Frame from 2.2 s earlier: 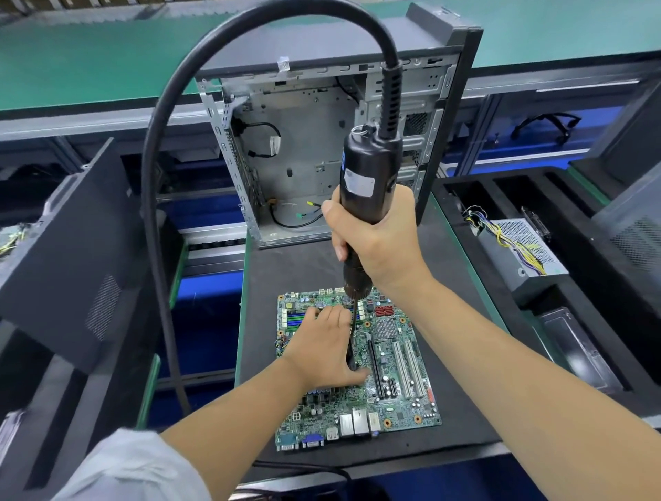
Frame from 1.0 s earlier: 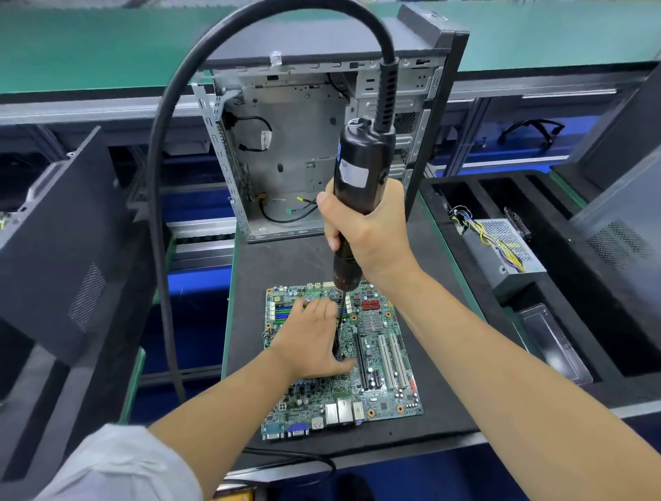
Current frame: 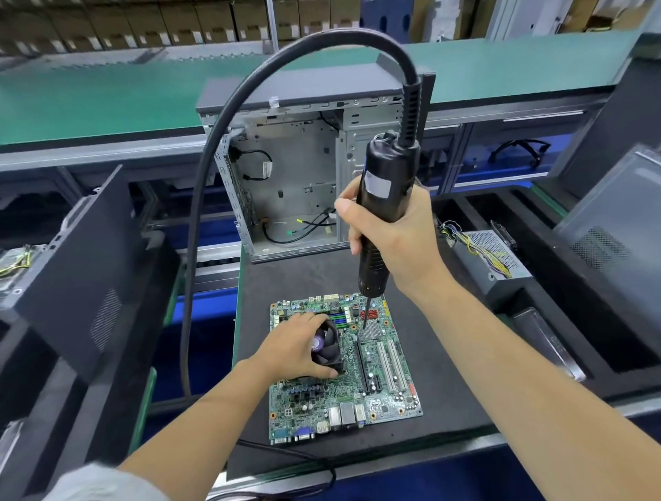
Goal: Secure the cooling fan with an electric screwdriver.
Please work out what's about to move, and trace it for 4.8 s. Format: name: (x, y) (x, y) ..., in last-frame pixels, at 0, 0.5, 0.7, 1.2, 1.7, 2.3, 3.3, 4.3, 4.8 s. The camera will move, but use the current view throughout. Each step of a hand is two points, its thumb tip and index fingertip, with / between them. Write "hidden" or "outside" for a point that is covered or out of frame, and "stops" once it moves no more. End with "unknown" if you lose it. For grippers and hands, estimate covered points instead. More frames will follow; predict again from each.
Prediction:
black corded electric screwdriver: (383, 215) (378, 220) (378, 220) (299, 224) (261, 250) (259, 252) (254, 252) (264, 250) (255, 262)
left hand: (339, 374)/(329, 316) (337, 376)/(327, 315) (337, 376)/(329, 316) (310, 385)/(297, 316) (313, 363)/(291, 321) (314, 365)/(292, 323) (316, 363)/(298, 326) (315, 353)/(303, 323) (314, 356)/(299, 321)
right hand: (340, 204)/(346, 209) (337, 210)/(342, 215) (337, 209)/(343, 216) (247, 218)/(261, 231) (215, 242)/(225, 250) (214, 246)/(223, 253) (209, 249)/(224, 256) (229, 244)/(241, 269) (219, 261)/(235, 281)

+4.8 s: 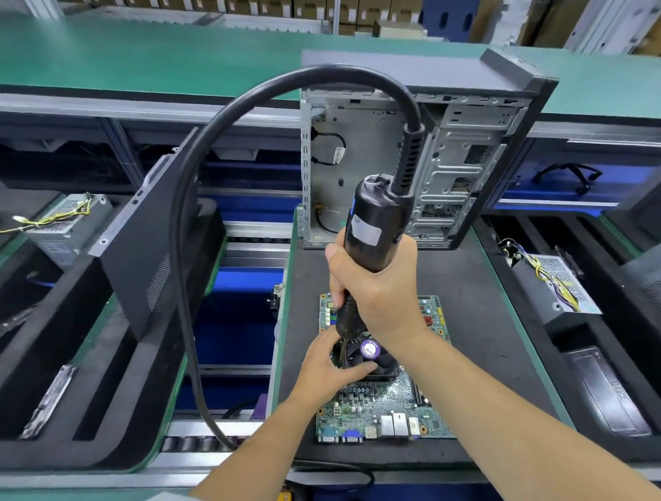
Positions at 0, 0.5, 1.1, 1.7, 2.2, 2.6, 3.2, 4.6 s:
black corded electric screwdriver: (368, 256) (361, 259) (366, 259) (372, 260) (409, 225) (396, 216) (392, 222) (370, 215)
left hand: (377, 358)/(361, 319) (379, 359)/(363, 321) (378, 360)/(362, 323) (379, 379)/(360, 323) (375, 379)/(354, 319) (338, 347)/(342, 339) (339, 321)/(341, 321) (333, 326)/(345, 324)
right hand: (329, 248)/(342, 273) (321, 257)/(334, 277) (327, 256)/(342, 279) (332, 255)/(340, 273) (356, 208)/(363, 218) (347, 200)/(353, 208) (352, 205)/(357, 213) (332, 221)/(333, 215)

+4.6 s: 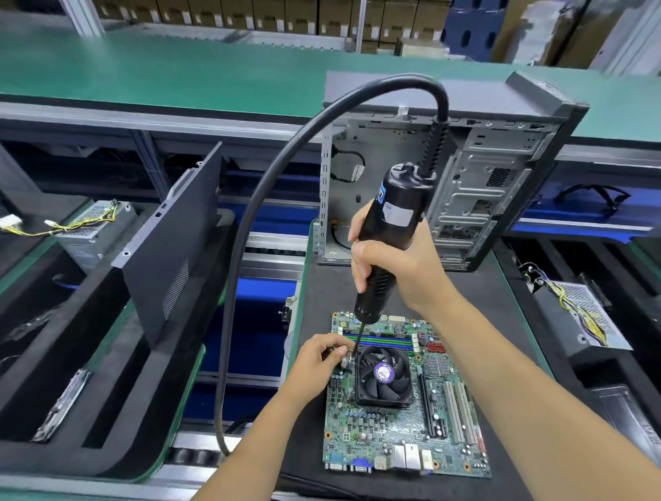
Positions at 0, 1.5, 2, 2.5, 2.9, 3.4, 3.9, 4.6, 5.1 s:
black corded electric screwdriver: (389, 243) (385, 247) (383, 245) (395, 244) (376, 239) (368, 238) (371, 255) (470, 261) (533, 299)
left hand: (345, 346)/(357, 346) (397, 230)/(399, 205) (419, 204)/(433, 201) (445, 188)/(438, 196) (418, 184)/(410, 189) (410, 187)/(401, 190) (417, 194)/(408, 202) (584, 160)/(550, 185) (649, 215)/(614, 240)
right hand: (351, 247)/(351, 240) (344, 236)/(348, 228) (351, 219)/(352, 199) (363, 220)/(385, 194) (339, 219)/(357, 192) (329, 216)/(346, 179) (333, 227)/(347, 191) (416, 221)/(447, 190) (486, 260)/(511, 242)

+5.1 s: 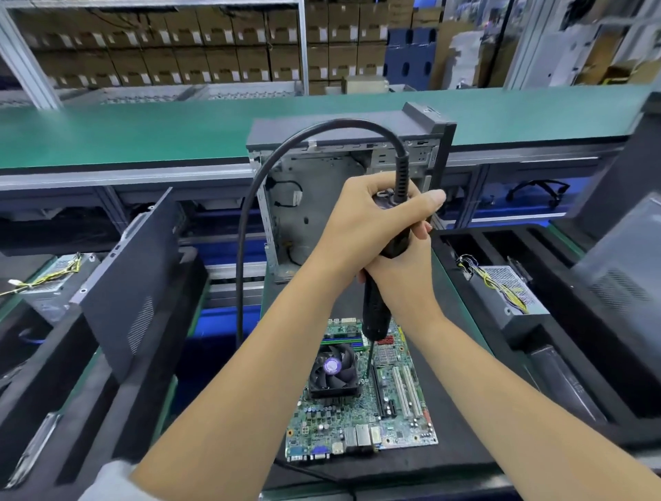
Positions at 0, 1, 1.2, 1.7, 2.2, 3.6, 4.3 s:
black corded electric screwdriver: (384, 267) (379, 271) (377, 271) (368, 274) (368, 272) (370, 283) (277, 280)
left hand: (436, 196)/(418, 216) (425, 207)/(408, 227) (418, 212)/(404, 228) (404, 225)/(392, 231) (404, 227)/(394, 232) (403, 233)/(396, 242) (274, 199)/(265, 225)
right hand: (355, 245)/(363, 228) (351, 252)/(361, 241) (348, 256)/(358, 235) (341, 261)/(356, 237) (342, 262)/(358, 236) (343, 274)/(360, 238) (347, 408)/(338, 320)

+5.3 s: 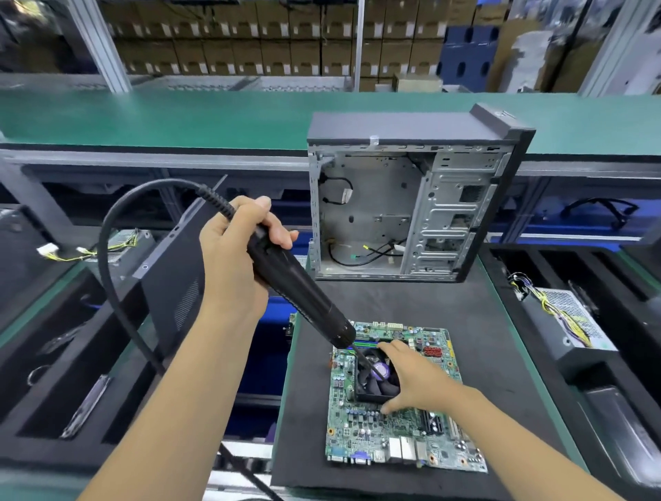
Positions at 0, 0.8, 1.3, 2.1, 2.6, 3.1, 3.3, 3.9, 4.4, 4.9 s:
black corded electric screwdriver: (295, 285) (177, 364) (295, 412) (347, 405) (319, 450) outside outside outside outside outside
left hand: (269, 203)/(265, 231) (177, 323)/(180, 344) (303, 438)/(292, 367) (228, 499)/(258, 465) outside outside outside outside outside outside
right hand: (377, 413)/(375, 341) (221, 385)/(220, 401) (260, 363)/(258, 387) (324, 407)/(331, 401) (300, 465)/(298, 448) outside/(181, 484) outside outside outside outside

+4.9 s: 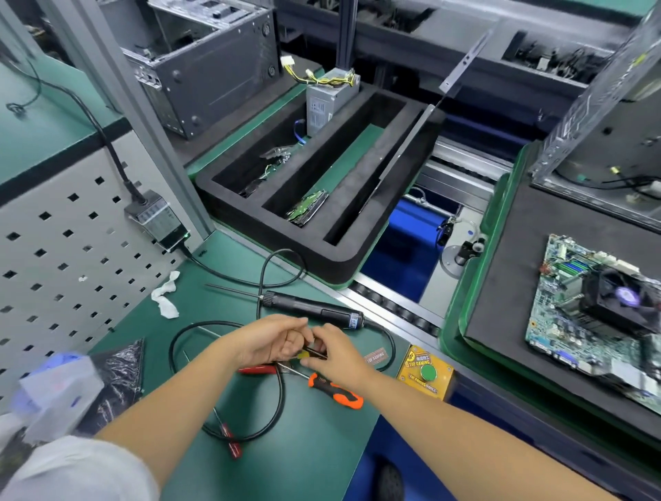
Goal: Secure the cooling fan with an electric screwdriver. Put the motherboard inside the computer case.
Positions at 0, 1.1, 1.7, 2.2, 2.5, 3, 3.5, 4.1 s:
open gray computer case: (611, 139) (611, 139) (592, 157) (600, 166) (581, 165) (584, 179) (566, 202) (562, 221)
left hand: (308, 321)/(312, 339) (657, 264)/(637, 249) (605, 123)/(589, 131) (589, 137)/(587, 141) (604, 127)/(615, 126) (617, 118)/(624, 114) (613, 123)/(622, 119) (600, 126)/(611, 127)
right hand: (301, 358)/(306, 343) outside outside outside outside outside outside outside

